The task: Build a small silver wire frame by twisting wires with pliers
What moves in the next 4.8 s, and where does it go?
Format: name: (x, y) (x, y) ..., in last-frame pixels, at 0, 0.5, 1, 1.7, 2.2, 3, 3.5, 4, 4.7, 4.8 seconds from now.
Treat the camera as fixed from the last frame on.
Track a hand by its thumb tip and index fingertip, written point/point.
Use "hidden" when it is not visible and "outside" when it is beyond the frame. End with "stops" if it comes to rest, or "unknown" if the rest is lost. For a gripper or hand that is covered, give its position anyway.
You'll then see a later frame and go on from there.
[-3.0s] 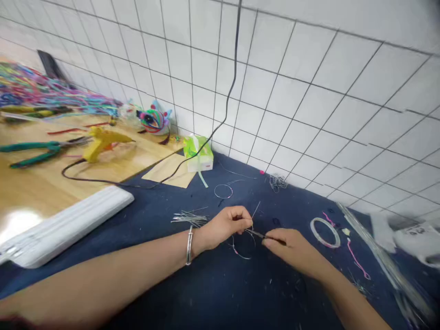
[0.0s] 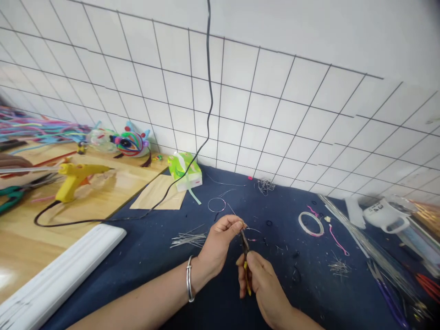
yellow-handled pliers: (247, 258) (249, 260) (252, 260) (252, 266) (251, 264) (255, 261) (256, 261) (257, 261) (264, 245) (264, 247)
small silver wire frame: (244, 229) (248, 232) (251, 233) (251, 237) (245, 234) (251, 231) (251, 233) (253, 231) stops
left hand: (241, 224)/(242, 223) (244, 226)/(245, 225) (247, 228)/(249, 231) (248, 233)/(249, 236) (244, 226)/(244, 227) (246, 229)/(247, 231) (246, 231)/(248, 234) (247, 230)/(247, 234) (243, 222)/(240, 221) (244, 224)/(241, 223)
right hand: (250, 253)/(240, 264) (255, 252)/(244, 262) (260, 253)/(246, 261) (258, 253)/(246, 266) (256, 257)/(246, 271) (262, 250)/(249, 263) (261, 250)/(251, 265) (260, 252)/(252, 265) (260, 250)/(261, 245) (260, 250)/(261, 244)

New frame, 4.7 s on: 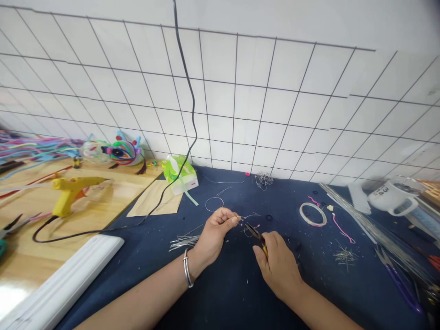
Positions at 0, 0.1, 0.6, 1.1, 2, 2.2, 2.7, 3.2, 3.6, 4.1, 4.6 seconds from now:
small silver wire frame: (247, 223) (248, 225) (250, 227) stops
left hand: (237, 219)/(235, 219) (239, 221)/(236, 220) (240, 225)/(238, 224) (241, 227)/(238, 226) (242, 229)/(239, 231) (242, 230)/(239, 233) (243, 230)/(239, 233) (241, 227)/(238, 228) stops
right hand: (258, 246)/(260, 241) (258, 247)/(260, 240) (258, 249)/(261, 238) (259, 249)/(261, 238) (260, 248)/(262, 244) (260, 249)/(263, 246) stops

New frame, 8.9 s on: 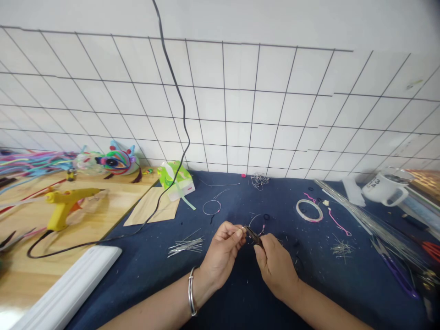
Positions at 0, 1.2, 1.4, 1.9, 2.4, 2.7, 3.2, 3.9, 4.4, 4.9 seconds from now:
right hand: (258, 247)/(259, 250) (258, 246)/(259, 246) (258, 246)/(259, 248) (257, 246)/(253, 261) stops

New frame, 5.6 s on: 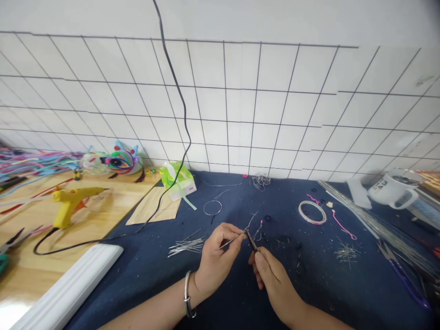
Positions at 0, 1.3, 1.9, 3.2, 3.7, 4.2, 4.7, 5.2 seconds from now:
yellow-handled pliers: (256, 251) (256, 252) (256, 253) (256, 252) (256, 251) (255, 251) (261, 244) (262, 244)
left hand: (241, 238)/(239, 242) (243, 238)/(240, 243) (244, 238)/(240, 243) (236, 240)/(238, 243) (238, 241)/(240, 244) (236, 231)/(234, 235) stops
right hand: (259, 255)/(253, 267) (258, 256)/(254, 269) (258, 256)/(254, 269) (258, 255)/(252, 268) (258, 255)/(252, 268) (256, 256)/(252, 267) (260, 248)/(258, 246) (262, 248)/(258, 248)

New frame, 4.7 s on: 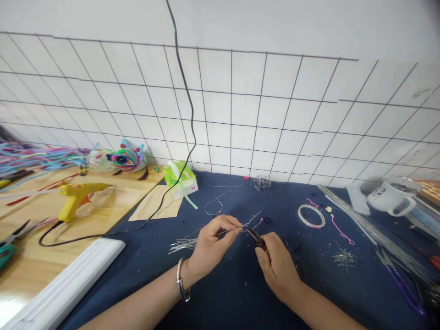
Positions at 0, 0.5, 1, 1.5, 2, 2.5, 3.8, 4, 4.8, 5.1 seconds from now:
yellow-handled pliers: (261, 243) (262, 243) (261, 244) (261, 246) (261, 247) (264, 236) (269, 234) stops
small silver wire frame: (250, 225) (253, 227) (252, 229) (252, 230) (252, 230) (234, 218) (236, 185) (239, 189) (247, 190) (248, 189)
left hand: (238, 231)/(235, 233) (239, 231)/(235, 233) (241, 231)/(235, 232) (242, 233)/(236, 234) (241, 233)/(236, 236) (227, 214)/(221, 209) (240, 175)/(236, 167) (244, 178)/(242, 169) (246, 183)/(249, 180) (244, 183)/(249, 180)
right hand: (260, 248)/(258, 246) (261, 247)/(258, 247) (260, 249)/(257, 250) (261, 252)/(257, 254) (260, 252)/(258, 256) (262, 239)/(262, 232) (251, 188)/(243, 186) (251, 194)/(245, 191) (255, 187)/(253, 190) (258, 184)/(255, 188)

